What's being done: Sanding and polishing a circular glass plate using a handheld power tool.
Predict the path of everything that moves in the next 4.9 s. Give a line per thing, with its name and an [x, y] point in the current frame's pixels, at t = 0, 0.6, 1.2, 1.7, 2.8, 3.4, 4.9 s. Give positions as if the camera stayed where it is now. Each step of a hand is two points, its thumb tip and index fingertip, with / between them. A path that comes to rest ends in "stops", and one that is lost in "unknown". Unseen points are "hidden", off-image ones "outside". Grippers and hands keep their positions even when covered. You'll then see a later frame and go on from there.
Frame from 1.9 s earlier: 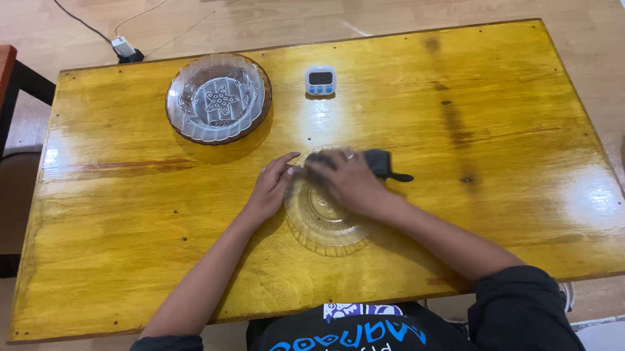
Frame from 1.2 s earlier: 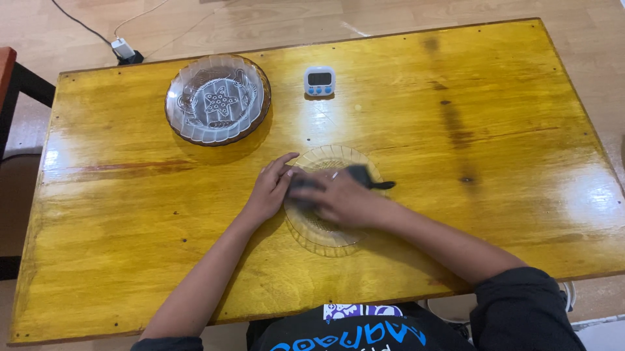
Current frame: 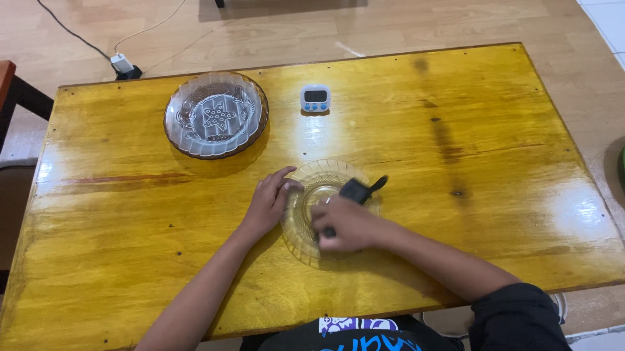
dark gray cloth with loop: [345, 206] [338, 217] [340, 195] [336, 189] [337, 184] [319, 216] [346, 198]
right hand: [324, 233]/[323, 229] [323, 251]/[325, 242] [313, 236]/[317, 222] [319, 225]/[297, 208] [316, 201]/[305, 174] [308, 244]/[284, 220] [324, 234]/[323, 231]

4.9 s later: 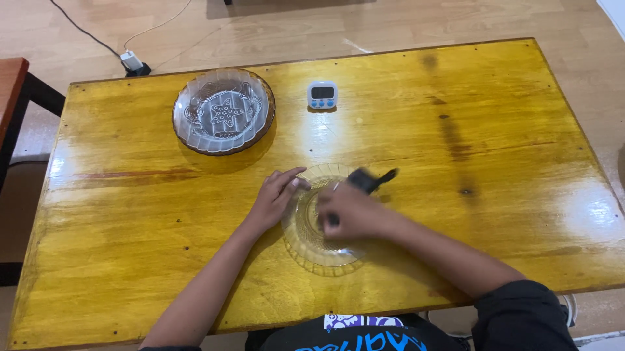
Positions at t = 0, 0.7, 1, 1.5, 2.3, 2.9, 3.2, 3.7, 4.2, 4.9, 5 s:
clear glass plate: [331, 219] [341, 208] stops
dark gray cloth with loop: [350, 195] [371, 168] [352, 189] [330, 217] [341, 182] [329, 207] [353, 178] [352, 183] [351, 195] [352, 197] [363, 177]
right hand: [327, 231]/[327, 227] [334, 197]/[337, 189] [326, 230]/[329, 223] [310, 254]/[299, 224] [319, 209]/[311, 179] [314, 226]/[305, 195] [333, 202]/[326, 179] [335, 207]/[327, 183] [334, 228]/[333, 222] [340, 244]/[340, 233] [341, 225]/[345, 216]

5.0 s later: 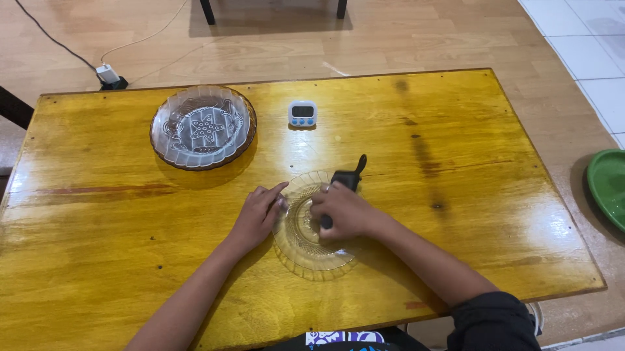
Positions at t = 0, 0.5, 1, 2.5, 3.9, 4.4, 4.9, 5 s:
dark gray cloth with loop: [340, 193] [328, 192] [318, 193] [311, 192] [300, 243] [310, 236] [316, 241] [326, 222]
right hand: [318, 239]/[322, 230] [302, 230]/[300, 192] [297, 235]/[298, 195] [305, 220]/[299, 180] [290, 265]/[284, 233] [291, 260]/[298, 234] [309, 268]/[308, 255] [313, 256]/[317, 244]

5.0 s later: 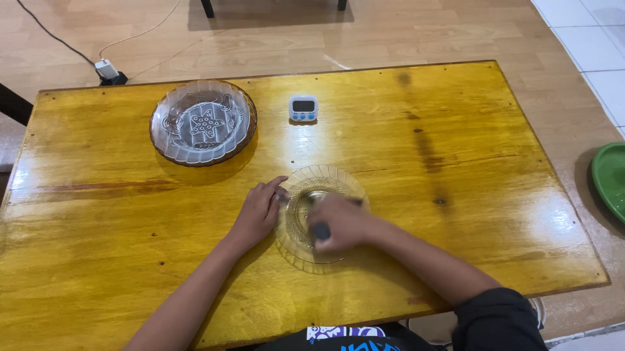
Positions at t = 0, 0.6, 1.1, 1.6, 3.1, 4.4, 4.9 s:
dark gray cloth with loop: [328, 218] [334, 203] [328, 215] [319, 235] [339, 200] [330, 215] [329, 216]
right hand: [315, 252]/[319, 241] [319, 226]/[323, 212] [321, 237]/[321, 227] [316, 257]/[319, 246] [324, 231]/[329, 220] [323, 239]/[323, 226] [319, 247]/[321, 234]

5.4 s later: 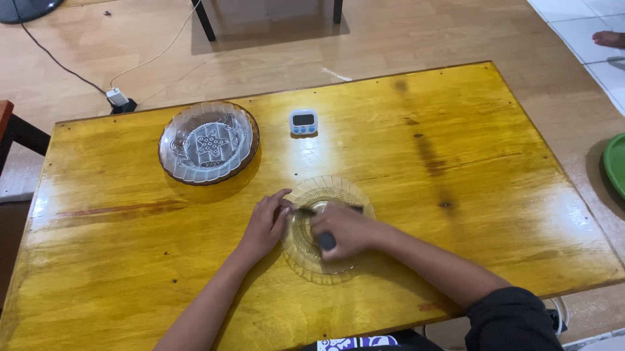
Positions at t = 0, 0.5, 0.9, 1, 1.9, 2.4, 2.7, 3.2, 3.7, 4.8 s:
dark gray cloth with loop: [331, 227] [336, 218] [331, 228] [338, 213] [328, 241] [327, 239] [326, 220] [311, 229] [311, 236] [337, 214]
right hand: [324, 259]/[325, 244] [328, 249]/[327, 236] [324, 258]/[326, 245] [328, 244]/[329, 233] [328, 271]/[328, 257] [326, 272]/[325, 256] [317, 245]/[318, 232] [301, 254]/[295, 213] [316, 259]/[295, 225] [328, 245]/[329, 236]

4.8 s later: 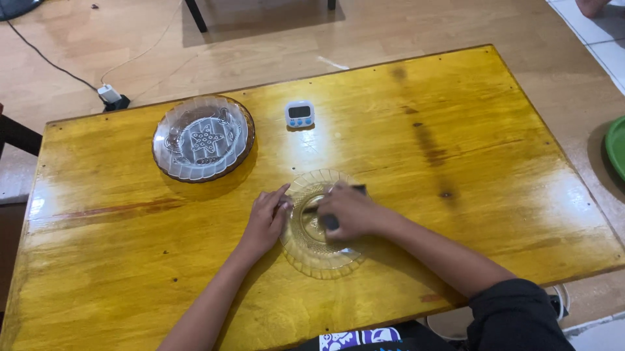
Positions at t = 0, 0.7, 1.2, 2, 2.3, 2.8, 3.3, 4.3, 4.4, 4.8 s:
clear glass plate: [327, 223] [325, 223] [326, 225] [326, 227] [327, 228] [327, 227] [327, 225] [331, 217] [322, 213] [313, 214]
dark gray cloth with loop: [336, 209] [327, 229] [323, 240] [334, 195] [311, 233] [309, 236] [315, 233] [384, 170] [385, 178] [317, 236]
left hand: [286, 207]/[289, 184] [287, 205]/[288, 185] [284, 206]/[288, 185] [286, 207]/[291, 186] [286, 205]/[292, 185] [281, 206]/[291, 185] [284, 206]/[290, 184] [304, 232]/[312, 231] [288, 211]/[298, 216] [279, 194]/[282, 184]
right hand: [328, 240]/[328, 231] [322, 253]/[322, 243] [320, 260]/[324, 251] [316, 218]/[315, 202] [299, 256]/[302, 241] [303, 262]/[292, 235] [304, 261]/[300, 241] [388, 172]/[378, 152] [388, 184]/[382, 157] [309, 269]/[298, 242]

